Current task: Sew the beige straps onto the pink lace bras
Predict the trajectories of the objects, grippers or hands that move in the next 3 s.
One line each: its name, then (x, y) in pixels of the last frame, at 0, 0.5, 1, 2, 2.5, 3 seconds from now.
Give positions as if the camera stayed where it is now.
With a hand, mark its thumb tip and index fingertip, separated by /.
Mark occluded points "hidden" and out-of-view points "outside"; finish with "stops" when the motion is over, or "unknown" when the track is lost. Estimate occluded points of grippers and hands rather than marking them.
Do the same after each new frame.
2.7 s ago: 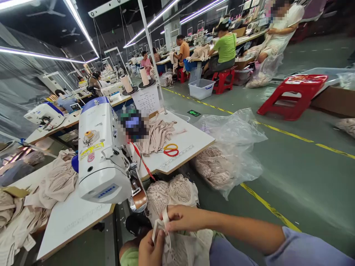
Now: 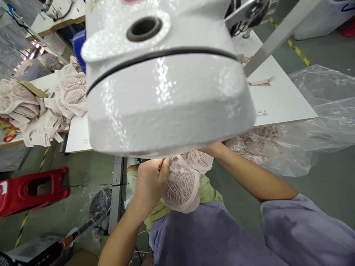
pink lace bra with beige straps: (184, 180) (186, 177) (187, 170) (192, 167) (190, 167) (193, 165)
left hand: (166, 159)/(171, 154) (164, 162)/(169, 157) (161, 165)/(165, 160) (183, 170)/(176, 153) (180, 166)/(176, 151) (176, 167)/(172, 152)

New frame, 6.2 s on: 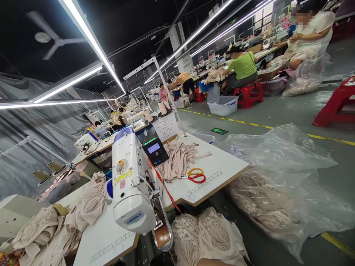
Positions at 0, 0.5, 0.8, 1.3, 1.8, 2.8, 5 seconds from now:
pink lace bra with beige straps: hidden hidden hidden outside (181, 262) (186, 255) (173, 253)

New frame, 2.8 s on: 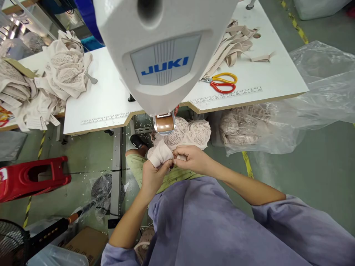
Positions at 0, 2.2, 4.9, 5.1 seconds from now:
pink lace bra with beige straps: (179, 138) (172, 135) (169, 129) (169, 130)
right hand: (174, 160)/(176, 164) (173, 125)/(172, 129) unknown

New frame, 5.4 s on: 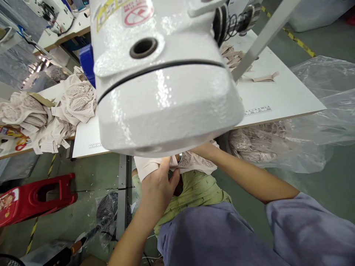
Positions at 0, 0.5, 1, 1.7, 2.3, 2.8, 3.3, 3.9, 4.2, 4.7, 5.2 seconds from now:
pink lace bra with beige straps: (176, 162) (177, 162) (188, 167) (181, 169) (188, 164) (191, 161) (191, 166) (188, 168) (187, 167) (183, 170) (182, 170)
red and yellow scissors: (228, 105) (228, 105) (228, 105) (228, 105) (228, 105) (228, 105) (222, 107) (202, 194) (205, 193) (195, 193) (200, 190)
left hand: (175, 169)/(171, 152) (175, 171)/(165, 152) (214, 210)/(195, 182) (177, 182)/(180, 192) (177, 186)/(181, 191) (178, 179)/(177, 190) (175, 178)/(175, 185) (174, 178)/(176, 185) (172, 184)/(174, 189) (170, 179)/(173, 186) (165, 178)/(168, 186)

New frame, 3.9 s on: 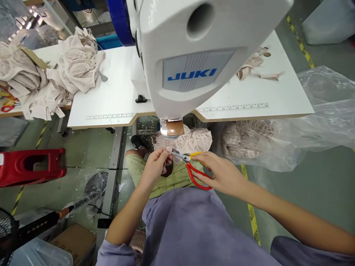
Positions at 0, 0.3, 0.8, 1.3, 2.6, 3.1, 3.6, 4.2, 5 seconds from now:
pink lace bra with beige straps: (184, 143) (183, 143) (180, 144) (178, 144) (177, 146) (176, 137) (174, 136) (177, 134) (185, 132)
red and yellow scissors: (193, 165) (195, 166) (187, 165) (192, 164) (233, 83) stops
left hand: (170, 150)/(171, 158) (167, 156)/(168, 161) (165, 151)/(167, 158) (162, 149)/(162, 158) (195, 189)/(170, 146) (180, 152)/(172, 133) (176, 148)/(171, 129) (175, 147)/(170, 128) (173, 147)/(172, 123)
right hand: (196, 172)/(190, 160) (199, 170)/(192, 161) (190, 175)/(184, 161) (195, 169)/(188, 158) (186, 134)/(183, 137) (179, 108)/(177, 109) unknown

